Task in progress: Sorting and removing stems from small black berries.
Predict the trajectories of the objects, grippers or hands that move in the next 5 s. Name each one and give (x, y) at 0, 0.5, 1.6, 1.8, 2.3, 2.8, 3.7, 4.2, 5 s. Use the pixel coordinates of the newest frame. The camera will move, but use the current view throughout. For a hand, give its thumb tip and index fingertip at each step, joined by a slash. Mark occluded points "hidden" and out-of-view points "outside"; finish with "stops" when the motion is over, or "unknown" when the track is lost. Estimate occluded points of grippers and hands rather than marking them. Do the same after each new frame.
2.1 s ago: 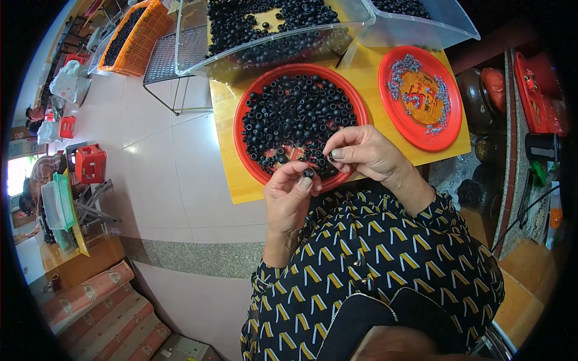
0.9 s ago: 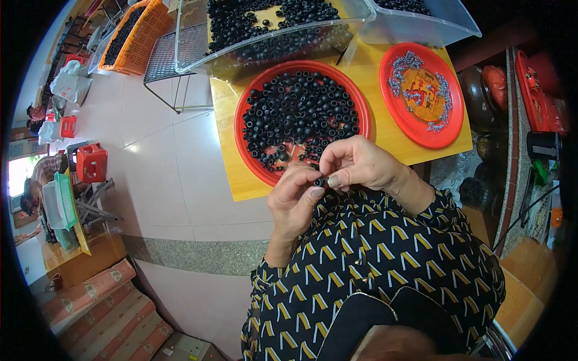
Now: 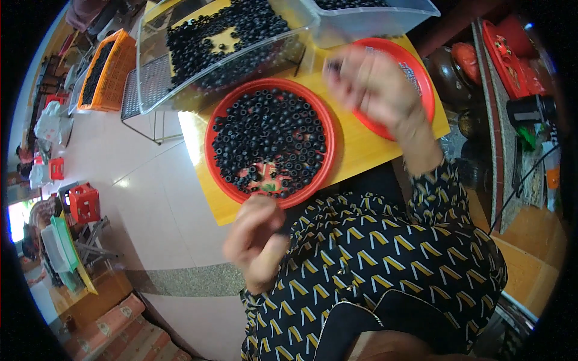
black round bead: hidden hidden hidden hidden hidden hidden (275, 187) (279, 192) (288, 206)
small metal spring: hidden hidden (322, 144) (306, 154) hidden hidden hidden hidden hidden
right hand: (349, 71)/(326, 70) (400, 82)/(398, 77) (330, 137)/(318, 137) (312, 153)/(299, 153) (399, 84)/(395, 78) (394, 89)/(393, 81) (289, 183)/(280, 182) (289, 188)/(280, 188) (293, 203)/(293, 198)

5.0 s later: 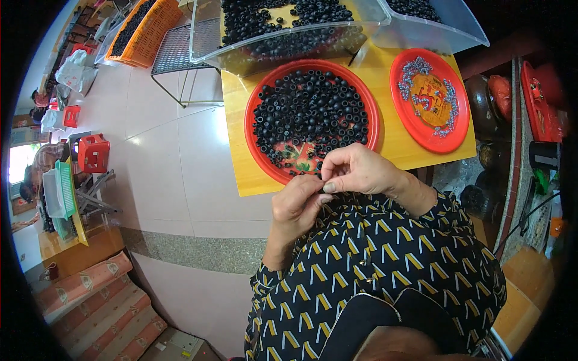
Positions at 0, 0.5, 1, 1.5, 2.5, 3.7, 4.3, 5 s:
black round bead: (322, 189) (285, 185) (307, 170) (319, 171) (321, 177) hidden hidden hidden
left hand: (329, 196)/(322, 186) (287, 190)/(281, 178) (306, 175)/(304, 162) (321, 178)/(313, 166) (326, 181)/(318, 172) (289, 176)/(284, 166) (296, 150)/(297, 142) (290, 170)/(293, 159)
right hand: (328, 186)/(328, 182) (313, 163)/(314, 159) (332, 156)/(325, 155) (329, 167)/(321, 164) (330, 173)/(326, 169) (446, 19)/(425, 16) (452, 99)/(448, 96) (436, 112)/(436, 110)

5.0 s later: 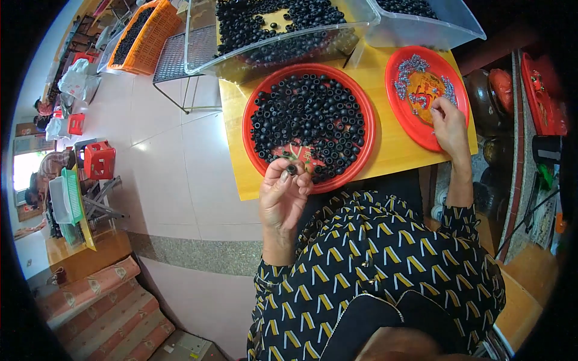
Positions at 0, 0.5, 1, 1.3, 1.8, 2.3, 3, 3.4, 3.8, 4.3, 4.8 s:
black round bead: (292, 170) (307, 186) (317, 195) (304, 194) (284, 188) (301, 177) (314, 178) (314, 181) (320, 189) (316, 179) (323, 187)
left hand: (285, 175)/(287, 164) (306, 195)/(302, 175) (321, 203)/(316, 189) (310, 202)/(304, 188) (283, 196)/(279, 183) (299, 188)/(293, 168) (312, 186)/(308, 172) (312, 187)/(311, 174) (321, 194)/(319, 183) (315, 186)/(311, 177) (320, 192)/(318, 185)
right hand: (434, 109)/(433, 107) (329, 188)/(327, 180) (324, 198)/(327, 192) (312, 184)/(317, 178) (297, 155)/(298, 150) (323, 162)/(318, 157) (324, 173)/(322, 173) (323, 179)/(322, 177) (329, 186)/(320, 186) (326, 177)/(325, 176) (331, 189)/(331, 186)

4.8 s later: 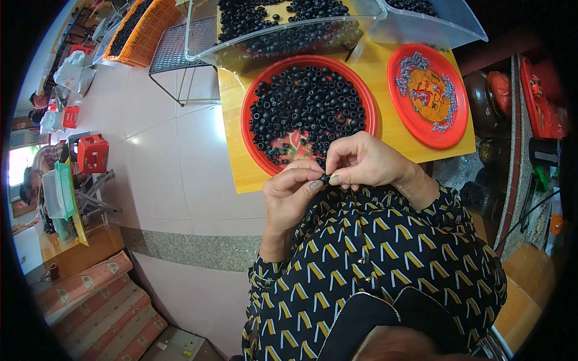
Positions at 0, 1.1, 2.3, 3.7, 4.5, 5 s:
black round bead: (324, 179) (326, 172) (319, 159) (323, 169) (329, 175) (323, 165)
left hand: (321, 185)/(319, 177) (328, 176)/(327, 166) (320, 166)/(317, 156) (320, 173)/(318, 163) (334, 183)/(325, 169) (322, 171)/(316, 160)
right hand: (333, 181)/(333, 179) (329, 170)/(322, 172) (329, 156)/(320, 153) (332, 170)/(330, 166) (340, 170)/(329, 169) (330, 166)/(331, 164)

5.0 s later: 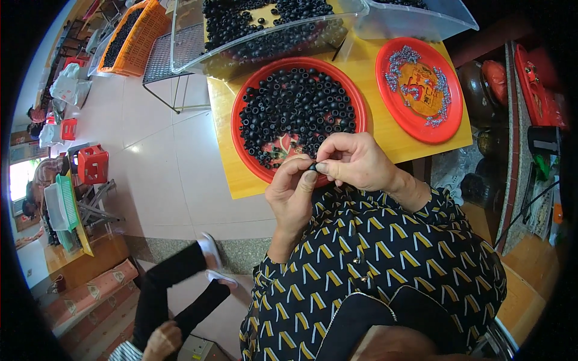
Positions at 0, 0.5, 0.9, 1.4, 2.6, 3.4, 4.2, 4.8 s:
black round bead: (313, 167) (306, 164) (299, 162) (264, 170) (299, 168) (310, 181) (316, 161) hidden
left hand: (313, 173)/(307, 162) (305, 168)/(303, 158) (294, 165)/(294, 154) (260, 175)/(259, 166) (297, 174)/(293, 162) (314, 184)/(308, 175) (306, 177)/(300, 162) (283, 134)/(287, 113)
right hand: (321, 168)/(321, 166) (337, 143)/(337, 141) (326, 143)/(320, 141) (308, 149)/(305, 146) (315, 164)/(313, 160) (318, 182)/(311, 181) (327, 154)/(323, 157) (420, 77)/(409, 75)

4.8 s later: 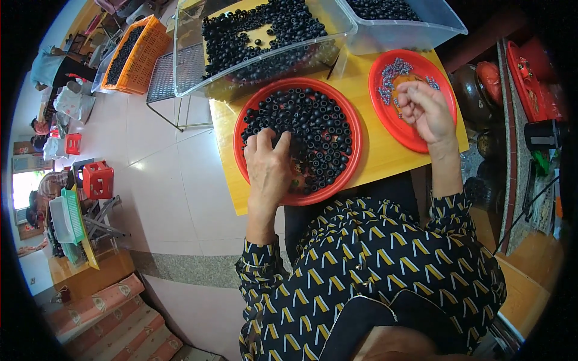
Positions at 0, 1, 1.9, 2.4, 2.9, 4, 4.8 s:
black round bead: hidden (304, 198) (285, 185) (285, 188) (282, 191) (302, 194) (299, 200)
left hand: (283, 153)/(285, 133) (313, 199)/(306, 190) (285, 188)/(284, 180) (284, 194)/(282, 180) (278, 195)/(276, 180) (303, 200)/(299, 185) (298, 205)/(298, 192)
right hand: (411, 89)/(400, 88) (309, 193)/(314, 202) (433, 136)/(434, 137) (426, 134)/(430, 131) (416, 132)/(414, 125) (321, 194)/(322, 187) (308, 203)/(315, 190)

